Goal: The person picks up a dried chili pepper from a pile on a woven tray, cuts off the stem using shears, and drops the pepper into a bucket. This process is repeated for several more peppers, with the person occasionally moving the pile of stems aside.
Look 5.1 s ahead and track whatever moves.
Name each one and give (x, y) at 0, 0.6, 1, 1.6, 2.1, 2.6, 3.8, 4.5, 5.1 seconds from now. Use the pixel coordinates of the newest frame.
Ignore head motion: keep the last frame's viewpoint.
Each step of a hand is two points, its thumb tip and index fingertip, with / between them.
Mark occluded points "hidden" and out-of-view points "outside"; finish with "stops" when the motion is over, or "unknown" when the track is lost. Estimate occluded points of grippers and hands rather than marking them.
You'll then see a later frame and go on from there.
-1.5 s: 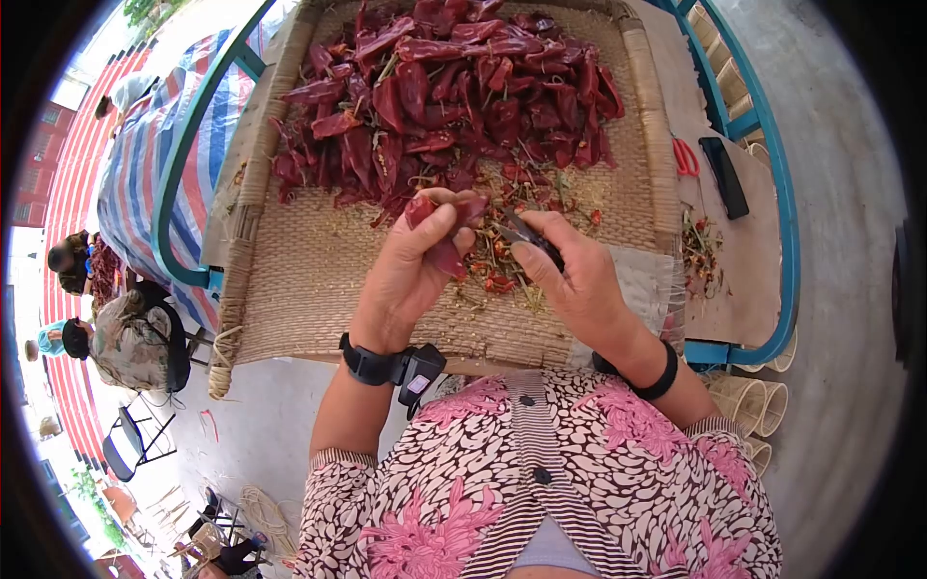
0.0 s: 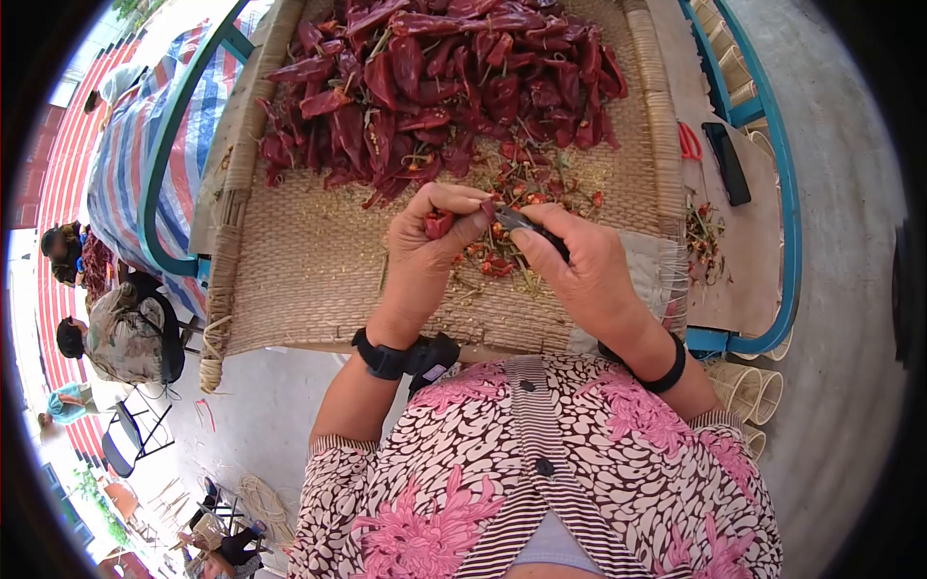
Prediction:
small blue-handled shears: (524, 226) (529, 239) (528, 222) (526, 227) (554, 236) (549, 249) (543, 149) (531, 150) (532, 141)
handful of dried red chili peppers: (452, 220) (462, 218) (457, 222) (482, 241) (477, 257) (476, 247) (403, 185) (441, 198) (442, 195)
left hand: (484, 219)/(475, 210) (489, 221)/(473, 212) (491, 217)/(480, 209) (501, 244)/(494, 233) (495, 249)/(491, 240) (499, 238)/(497, 225) (415, 158)/(406, 157) (468, 182)/(458, 177) (467, 180)/(461, 174)
right hand: (518, 238)/(523, 222) (545, 213)/(519, 255) (524, 235)/(532, 210) (542, 227)/(521, 244) (551, 255)/(548, 236) (541, 269)/(540, 246) (559, 170)/(565, 152) (539, 172)/(544, 148) (534, 158)/(545, 153)

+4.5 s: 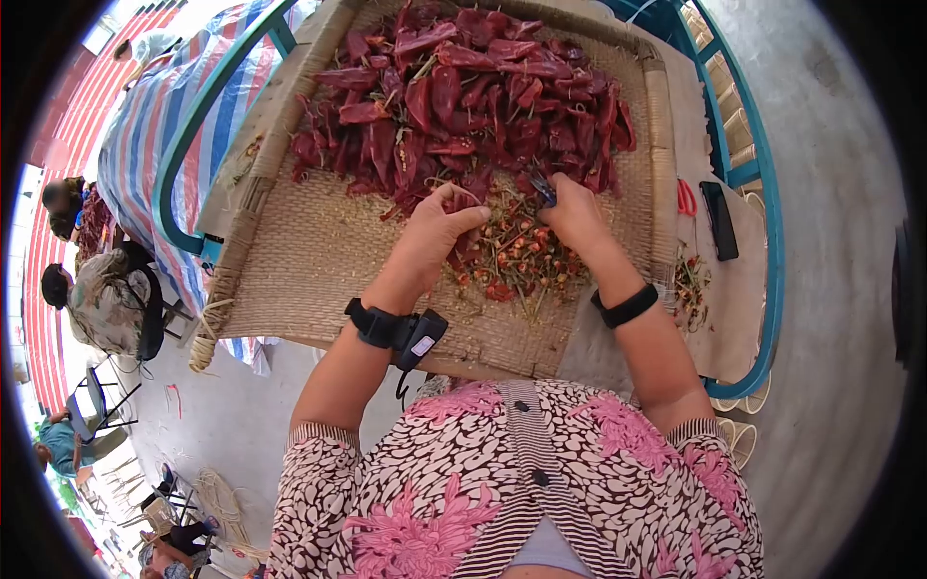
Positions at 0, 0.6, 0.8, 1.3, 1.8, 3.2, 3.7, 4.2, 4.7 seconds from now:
small blue-handled shears: (543, 190) (546, 181) (538, 188) (567, 195) (544, 220) (532, 223) (550, 216) (546, 228) (542, 230)
handful of dried red chili peppers: (461, 220) (462, 218) (463, 217) (471, 214) (458, 206) (468, 221) (490, 248) (480, 229) (478, 225)
left hand: (488, 210)/(478, 204) (487, 207)/(481, 202) (493, 204)/(488, 196) (505, 216)/(495, 196) (488, 208)/(482, 189) (497, 213)/(494, 207) (510, 229)/(509, 220) (507, 221)/(504, 202) (508, 225)/(504, 213)
right hand: (548, 211)/(555, 189) (545, 197)/(556, 194) (524, 207)/(530, 198) (538, 210)/(534, 202) (528, 235)/(546, 197) (527, 231)/(526, 218) (550, 229)/(534, 225) (544, 250)/(557, 220) (542, 247)/(553, 222)

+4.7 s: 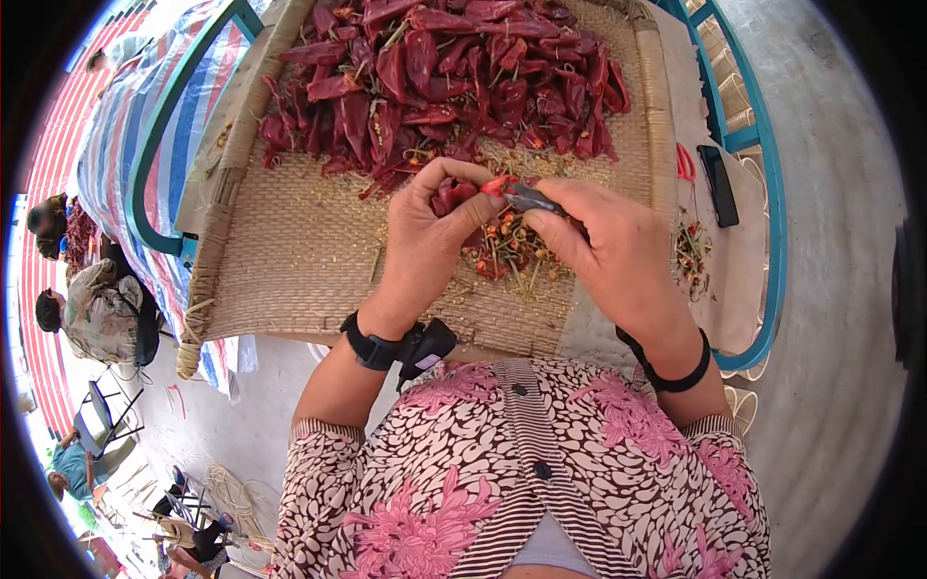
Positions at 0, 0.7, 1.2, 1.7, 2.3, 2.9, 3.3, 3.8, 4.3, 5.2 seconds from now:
small blue-handled shears: (535, 201) (536, 208) (552, 211) (544, 214) (552, 225) (542, 230) (549, 233) (537, 220) (543, 215) (584, 220)
handful of dried red chili peppers: (462, 198) (473, 222) (463, 211) (464, 215) (462, 214) (464, 218) (470, 222) (471, 226) (486, 229) (483, 239)
left hand: (496, 196)/(490, 183) (499, 203)/(496, 192) (491, 200)/(488, 187) (491, 197)/(488, 190) (492, 199)/(488, 191) (497, 207)/(491, 200) (505, 216)/(496, 207) (495, 203)/(491, 202) (495, 203)/(494, 202) (519, 243)/(507, 224)
right hand: (535, 220)/(547, 191) (535, 228)/(534, 212) (550, 230)/(557, 202) (547, 234)/(556, 199) (547, 246)/(551, 215) (552, 243)/(539, 246) (550, 247)/(551, 239) (532, 235)/(541, 209) (540, 231)/(539, 209) (598, 189)/(552, 211)

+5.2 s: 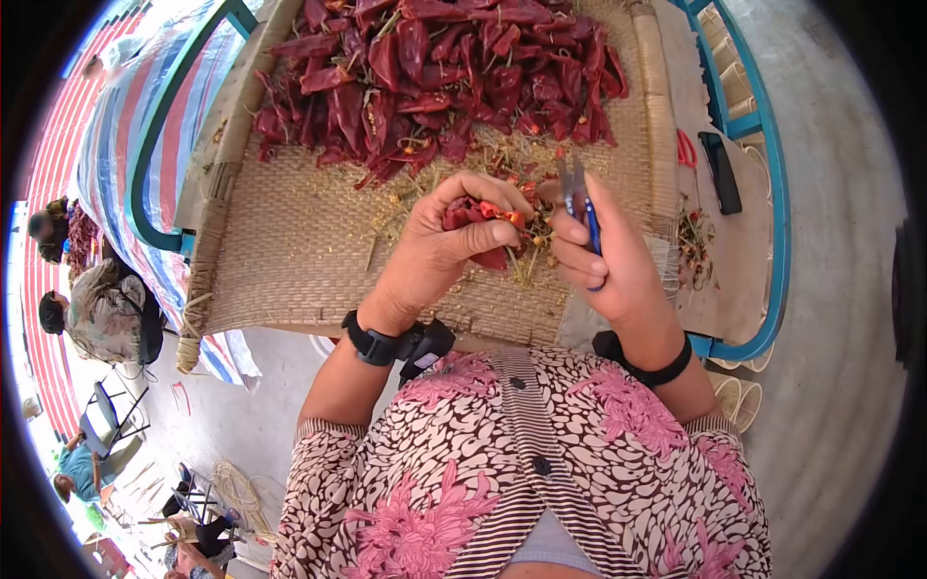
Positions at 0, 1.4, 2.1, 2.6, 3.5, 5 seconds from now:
small blue-handled shears: (579, 204) (581, 187) (563, 208) (549, 211) (530, 213) (524, 234)
handful of dried red chili peppers: (475, 224) (437, 194) (483, 206) (447, 194) (456, 214) (446, 257)
left hand: (511, 227)/(500, 209) (454, 166)/(452, 159) (525, 223)/(524, 183) (488, 203)/(480, 178) (494, 210)/(488, 202) (474, 223)/(473, 219)
right hand: (594, 172)/(547, 195) (557, 197)/(535, 194) (525, 213)/(538, 202) (543, 238)/(544, 180) (533, 234)/(534, 189) (527, 257)/(532, 213)

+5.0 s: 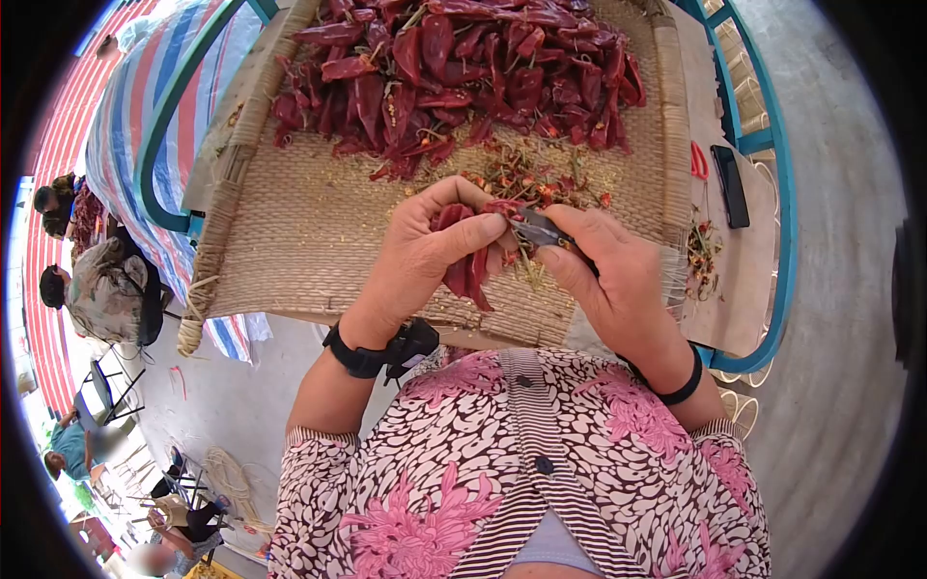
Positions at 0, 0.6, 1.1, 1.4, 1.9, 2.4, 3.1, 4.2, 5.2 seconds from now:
small blue-handled shears: (543, 232) (561, 225) (557, 246) (578, 269) (519, 236) (528, 228) (509, 221) (506, 255) (507, 252)
handful of dried red chili peppers: (465, 249) (396, 288) (330, 324) hidden hidden hidden hidden hidden hidden
plump dried red chili pepper: hidden hidden hidden hidden hidden (363, 108) (459, 229) (461, 239) (472, 242)
left hand: (495, 217)/(494, 213) (418, 281)/(418, 260) (337, 329)/(335, 327) (358, 347)/(360, 336) (419, 206)/(408, 172) (384, 139)/(367, 126) (467, 253)/(472, 197) (446, 244)/(453, 225) (469, 250)/(472, 233)
right hand: (546, 254)/(553, 212) (591, 210)/(549, 220) (559, 223)/(528, 226) (560, 228)/(539, 225) (527, 244)/(515, 236) (530, 240)/(519, 231) (512, 244)/(512, 214) (520, 247)/(491, 269) (514, 271)/(514, 232)

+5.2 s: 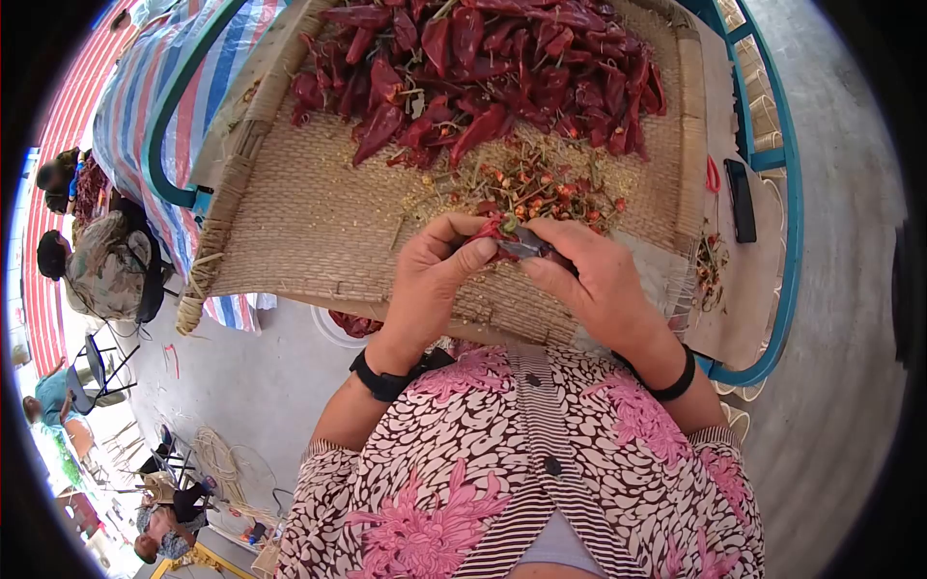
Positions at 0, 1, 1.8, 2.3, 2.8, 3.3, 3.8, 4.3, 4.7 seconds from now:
small blue-handled shears: (527, 248) (529, 239) (536, 278) (559, 251) (567, 219) (577, 217) (587, 218) (597, 215) (589, 216)
plump dried red chili pepper: (492, 234) (499, 243) (500, 262) (513, 242) (432, 188) (483, 154) (490, 234) (428, 236) (339, 301)
long dried red chili pepper: (479, 130) (479, 130) (479, 130) (479, 130) (479, 130) (503, 124) (565, 220) (471, 266) (338, 328)
left hand: (489, 242)/(492, 226) (496, 244)/(495, 237) (475, 263)/(487, 244) (498, 240)/(502, 234) (459, 206)/(438, 177) (491, 169)/(480, 150) (530, 253)/(519, 222) (441, 244)/(497, 206) (341, 348)/(382, 288)
right hand: (533, 267)/(535, 228) (533, 255)/(527, 229) (547, 265)/(521, 291) (575, 232)/(539, 248) (561, 238)/(578, 198) (565, 229)/(569, 202) (550, 231)/(547, 214) (575, 235)/(554, 225) (568, 228)/(552, 224)

